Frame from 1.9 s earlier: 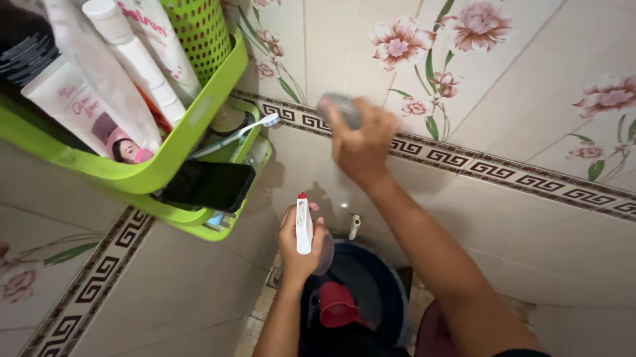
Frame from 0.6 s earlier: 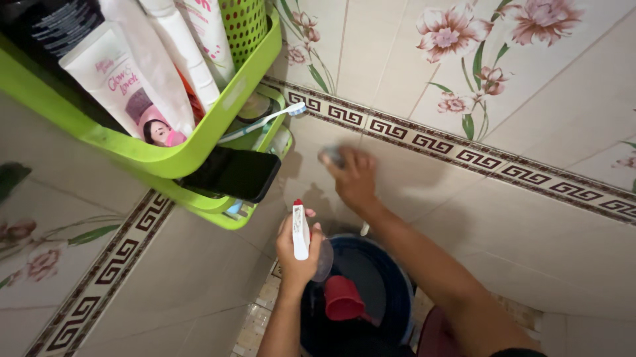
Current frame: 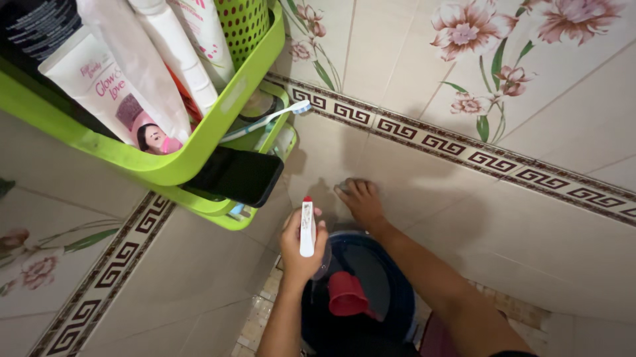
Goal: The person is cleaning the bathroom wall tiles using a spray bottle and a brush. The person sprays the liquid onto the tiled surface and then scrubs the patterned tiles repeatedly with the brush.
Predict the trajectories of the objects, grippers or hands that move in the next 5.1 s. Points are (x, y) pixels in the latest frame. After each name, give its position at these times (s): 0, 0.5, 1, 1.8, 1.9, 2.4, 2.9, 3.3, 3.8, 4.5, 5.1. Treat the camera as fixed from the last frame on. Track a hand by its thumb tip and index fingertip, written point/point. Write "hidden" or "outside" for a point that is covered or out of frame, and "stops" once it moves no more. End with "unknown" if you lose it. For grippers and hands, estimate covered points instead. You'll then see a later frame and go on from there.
clear spray bottle with white head and red nozzle: (309, 237) (298, 243) (290, 247) (284, 249) (283, 247) (298, 255) (316, 256) (317, 264) (338, 251) (340, 221) (326, 224)
gray scrub brush: (347, 186) (317, 135) (316, 131) (302, 152) (306, 140) (325, 183) (332, 153) (353, 153) (365, 183) (399, 141) (386, 55)
left hand: (321, 223)/(317, 213) (309, 231)/(304, 219) (303, 233)/(298, 222) (295, 234)/(288, 223) (293, 233)/(287, 222) (310, 240)/(304, 228) (328, 242)/(322, 229) (329, 248)/(323, 234) (352, 239)/(347, 222) (360, 203)/(355, 186) (353, 203)/(344, 182)
right hand: (351, 201)/(335, 186) (318, 152)/(302, 138) (319, 145)/(306, 130) (299, 161)/(290, 149) (301, 151)/(296, 137) (325, 193)/(312, 181) (338, 165)/(321, 154) (358, 164)/(346, 150) (375, 196)/(352, 184) (392, 155)/(391, 130) (381, 82)/(364, 46)

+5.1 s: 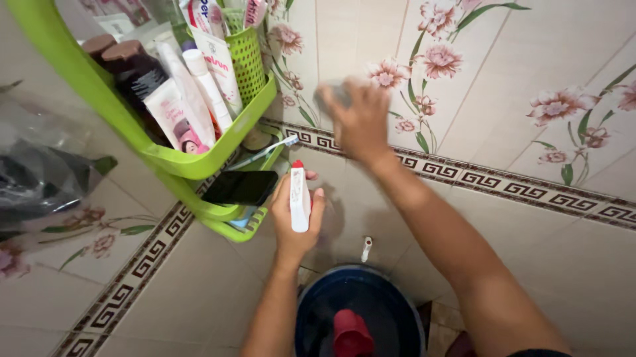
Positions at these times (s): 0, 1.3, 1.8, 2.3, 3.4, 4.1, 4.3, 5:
clear spray bottle with white head and red nozzle: (300, 207) (271, 140) (239, 136) (250, 143) (336, 225) (335, 246) (333, 248) (337, 252)
gray scrub brush: (338, 97) (300, 38) (268, 51) outside (367, 171) (370, 195) (371, 150) (404, 180)
left hand: (318, 192)/(311, 176) (295, 123)/(287, 104) (263, 118)/(254, 100) (273, 124)/(266, 108) (351, 213)/(345, 194) (348, 233)/(343, 220) (345, 235)/(339, 221) (348, 239)/(343, 227)
right hand: (339, 116)/(321, 92) (299, 53)/(279, 23) (268, 63)/(244, 36) outside (372, 181)/(357, 171) (370, 205)/(359, 195) (364, 165)/(363, 150) (394, 191)/(395, 177)

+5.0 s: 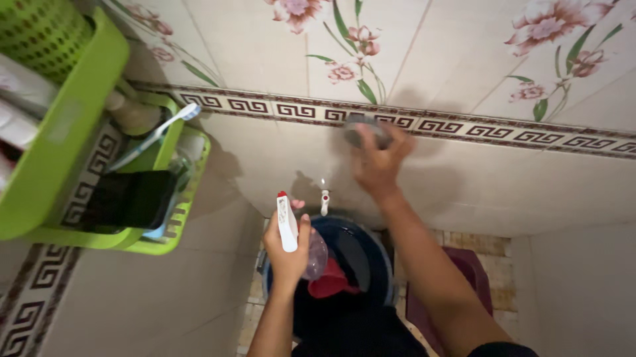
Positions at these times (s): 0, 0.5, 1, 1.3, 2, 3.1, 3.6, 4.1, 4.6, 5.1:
clear spray bottle with white head and red nozzle: (293, 234) (296, 243) (283, 272) (275, 272) (273, 293) (279, 303) (295, 294) (294, 285) (296, 294) (283, 340)
gray scrub brush: (368, 134) (358, 172) (294, 189) (294, 171) (352, 204) (318, 210) (299, 219) (305, 214) (329, 221) (310, 269)
left hand: (305, 217)/(298, 202) (308, 226)/(300, 212) (292, 248)/(278, 233) (283, 250)/(271, 237) (280, 271)/(271, 259) (287, 286)/(277, 270) (305, 276)/(299, 265) (303, 267)/(294, 255) (302, 277)/(294, 263) (289, 314)/(275, 306)
right hand: (357, 147)/(356, 133) (356, 180)/(347, 170) (290, 200)/(276, 189) (298, 185)/(283, 172) (357, 216)/(342, 202) (313, 219)/(311, 196) (303, 234)/(292, 212) (304, 225)/(300, 204) (324, 230)/(327, 209) (321, 256)/(301, 264)

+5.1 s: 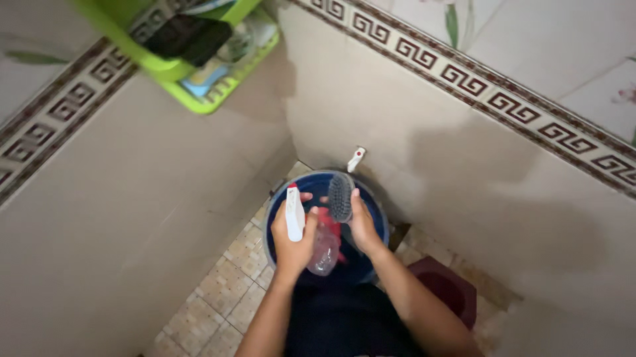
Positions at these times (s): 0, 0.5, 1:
clear spray bottle with white head and red nozzle: (300, 227) (212, 315) (161, 307)
gray scrub brush: (340, 197) (229, 258) (160, 266)
left hand: (315, 210)/(307, 197) (225, 286)/(200, 263) (175, 285)/(142, 262)
right hand: (357, 191)/(333, 190) (254, 242)/(233, 241) (177, 272)/(172, 245)

